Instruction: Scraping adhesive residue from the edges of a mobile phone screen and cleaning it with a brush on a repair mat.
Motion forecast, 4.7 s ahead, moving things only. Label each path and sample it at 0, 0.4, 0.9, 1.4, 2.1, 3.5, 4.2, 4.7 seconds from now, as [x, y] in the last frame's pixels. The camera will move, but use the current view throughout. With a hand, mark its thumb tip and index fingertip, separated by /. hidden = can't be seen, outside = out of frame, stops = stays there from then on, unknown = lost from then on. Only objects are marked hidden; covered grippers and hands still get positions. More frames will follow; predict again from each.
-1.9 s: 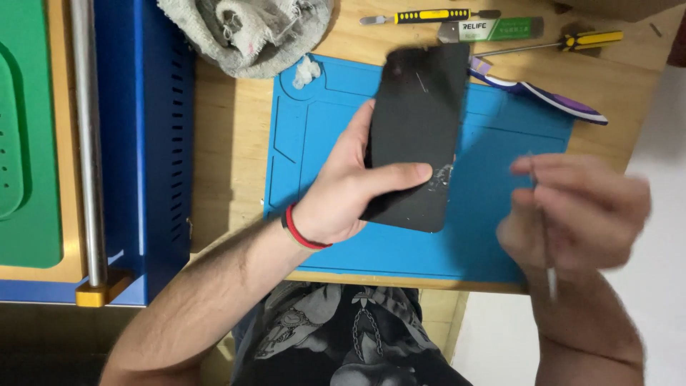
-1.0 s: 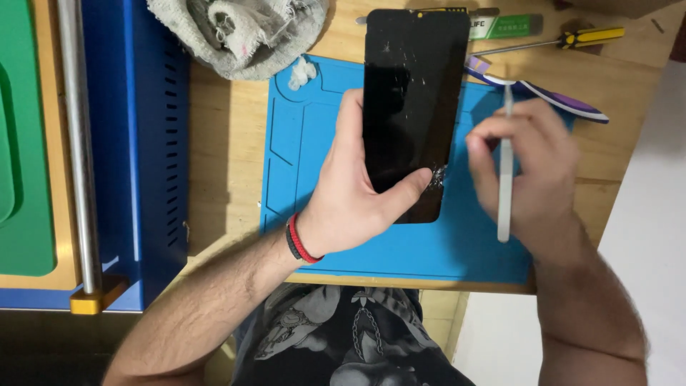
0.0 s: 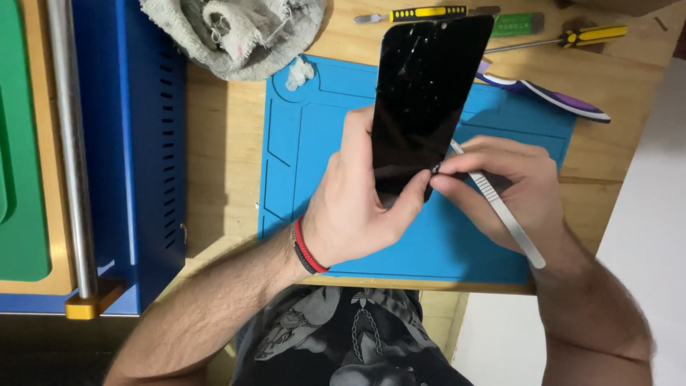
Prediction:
black cracked phone screen: [422, 105] [417, 115] [431, 121] [424, 122] [392, 108] [405, 109] stops
metal scalpel: [493, 197] [504, 158] [509, 149] [563, 160] [535, 149] [546, 159] stops
left hand: [422, 175]/[393, 114] [430, 176]/[397, 111] [434, 193]/[402, 111] [433, 188]/[400, 107] [418, 149]/[381, 86] [425, 163]/[388, 96] stops
right hand: [432, 178]/[441, 178] [463, 128]/[466, 129] [482, 115]/[485, 119] [503, 131]/[502, 121] [463, 153]/[471, 147] [468, 170]/[480, 164] [479, 159]/[487, 156] [478, 160]/[488, 157]

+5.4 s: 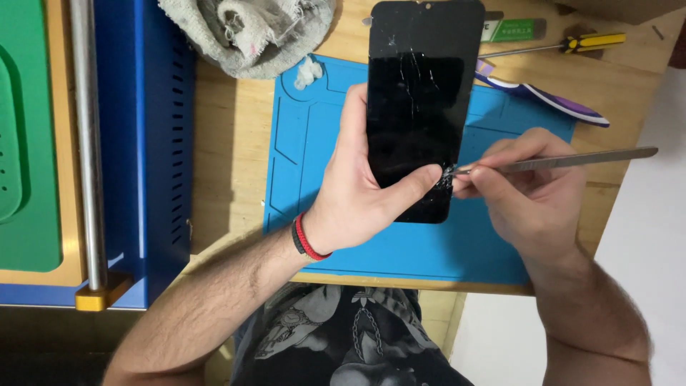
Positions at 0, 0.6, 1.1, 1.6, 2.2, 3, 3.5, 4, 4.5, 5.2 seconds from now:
black cracked phone screen: [420, 110] [414, 106] [405, 105] [407, 114] [405, 117] [416, 120] [417, 121] [417, 112] [421, 112] [426, 114]
metal scalpel: [552, 162] [553, 166] [536, 206] [527, 147] [522, 146] [541, 155] [539, 152] [545, 152] [550, 161] [557, 167]
left hand: [434, 162]/[402, 98] [434, 160]/[396, 102] [427, 151]/[391, 93] [429, 152]/[397, 91] [426, 150]/[402, 93] [432, 158]/[410, 89] stops
right hand: [474, 175]/[488, 167] [482, 166]/[494, 162] [461, 173]/[476, 173] [468, 157]/[474, 154] [463, 156]/[467, 153] [475, 171]/[482, 163] [477, 168]/[484, 163] [482, 167]/[488, 162] [470, 174]/[482, 169] [474, 173]/[489, 166]

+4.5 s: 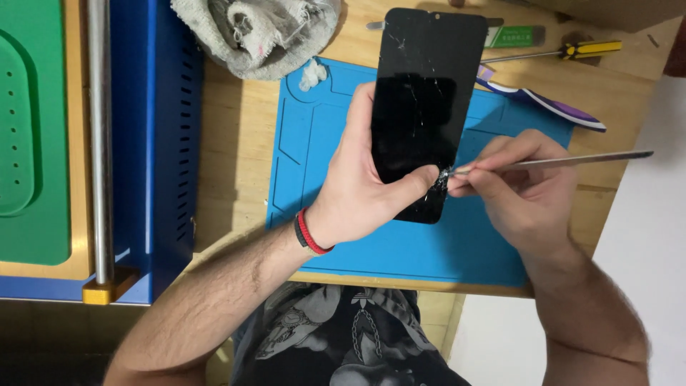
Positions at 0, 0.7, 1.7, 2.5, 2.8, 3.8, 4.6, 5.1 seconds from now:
black cracked phone screen: [423, 114] [428, 116] [446, 141] [434, 125] [435, 121] [455, 139] [357, 82] [366, 85]
metal scalpel: [549, 163] [556, 170] [535, 163] [539, 159] [540, 157] [530, 164] [472, 161] [529, 161]
left hand: [432, 162]/[411, 94] [433, 163]/[414, 92] [428, 194]/[438, 117] [428, 178]/[420, 110] [428, 175]/[418, 100] [429, 198]/[440, 129] [393, 122]/[345, 69] [397, 128]/[352, 65]
right hand: [470, 176]/[482, 171] [475, 175]/[489, 168] [461, 198]/[479, 193] [465, 184]/[476, 178] [469, 179]/[478, 175] [466, 203]/[478, 198] [447, 124]/[449, 121] [474, 129]/[467, 132]

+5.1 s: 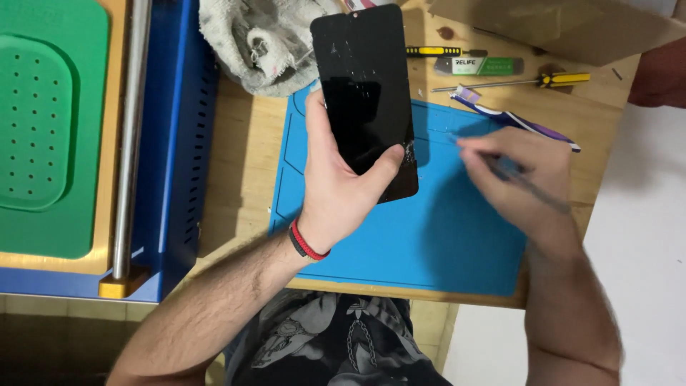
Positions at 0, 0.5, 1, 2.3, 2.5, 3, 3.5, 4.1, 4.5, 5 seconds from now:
black cracked phone screen: [368, 105] [371, 109] [392, 107] [429, 142] [427, 135] [459, 192] [427, 221] [419, 178] [425, 179] [429, 183]
metal scalpel: [512, 176] [508, 163] [516, 167] [491, 189] [486, 202] [556, 168] [565, 176] [505, 169] [536, 158] [542, 163]
left hand: [395, 143]/[356, 87] [398, 146]/[362, 95] [419, 156]/[381, 101] [367, 130]/[418, 121] [364, 131]/[413, 126] [324, 121]/[409, 202] [450, 207]/[429, 184] [435, 183]/[419, 162] [436, 182]/[419, 165] [442, 186]/[431, 165]
right hand: [463, 147]/[457, 150] [462, 143]/[466, 146] [478, 142]/[484, 130] [495, 205]/[459, 192] [444, 216]/[462, 214] [542, 166]/[529, 157] [547, 137]/[496, 145] [448, 190]/[457, 183] [455, 183]/[467, 170] [459, 181]/[471, 176]

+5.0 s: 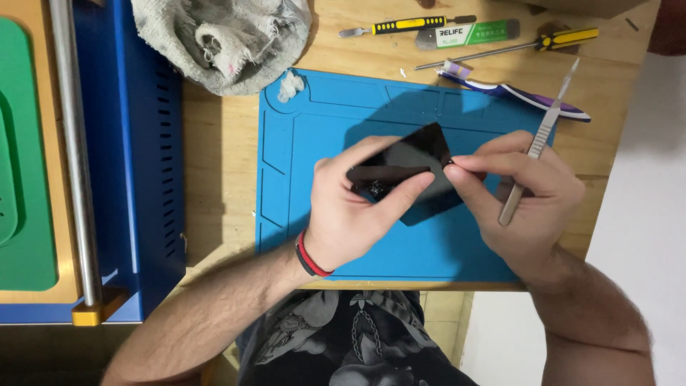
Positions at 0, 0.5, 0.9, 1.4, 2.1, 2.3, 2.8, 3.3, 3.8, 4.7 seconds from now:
black cracked phone screen: [413, 174] [411, 179] [416, 192] [426, 224] [428, 226] [436, 230] [405, 184] [413, 181] [407, 176] [412, 182]
metal scalpel: [539, 140] [548, 147] [553, 146] [568, 153] [580, 165] [549, 155] [573, 132] [502, 104] [512, 140] [560, 135]
left hand: [427, 176]/[414, 153] [435, 186]/[430, 166] [436, 194]/[438, 173] [432, 216]/[443, 193] [437, 217]/[445, 195] [441, 222]/[447, 202] [427, 188]/[421, 168] [424, 188]/[408, 140] [419, 175]/[397, 135] [427, 186]/[410, 145]
right hand: [449, 167]/[462, 161] [451, 170]/[466, 169] [459, 171]/[468, 164] [466, 184]/[468, 174] [462, 187]/[476, 184] [460, 202]/[477, 188] [492, 165]/[502, 167] [450, 127]/[447, 129] [466, 183]/[462, 167] [481, 159]/[487, 169]

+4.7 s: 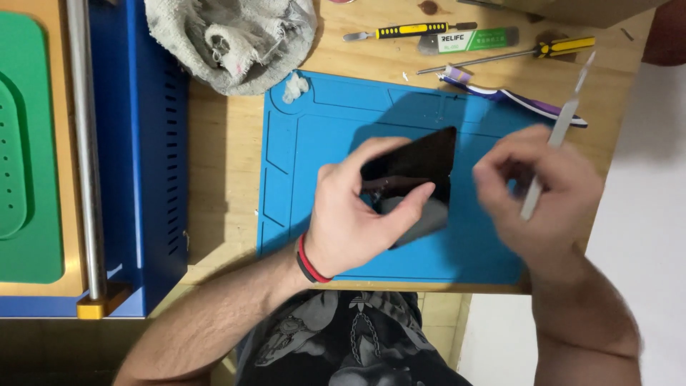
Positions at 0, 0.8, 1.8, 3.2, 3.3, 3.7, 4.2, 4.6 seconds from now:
black cracked phone screen: [413, 182] [397, 173] [386, 152] [371, 96] [379, 101] [455, 177] [427, 80] [365, 111]
metal scalpel: [558, 133] [540, 103] [490, 161] [495, 78] [509, 80] stops
purple and white toothbrush: [514, 98] [514, 98] [514, 98] [514, 98] [520, 100] [670, 109] [550, 140] [550, 163]
left hand: [428, 186]/[411, 147] [404, 165]/[381, 113] [401, 154]/[379, 123] [366, 135]/[345, 89] [373, 142]/[353, 94] [425, 191]/[439, 161] [390, 174]/[418, 125] [381, 147]/[355, 91]
right hand: [481, 161]/[487, 171] [465, 110]/[472, 139] [438, 199]/[444, 187] [504, 64]/[501, 53] [495, 77]/[508, 74] [634, 96]/[619, 108] [473, 142]/[506, 156] [558, 164]/[537, 169]

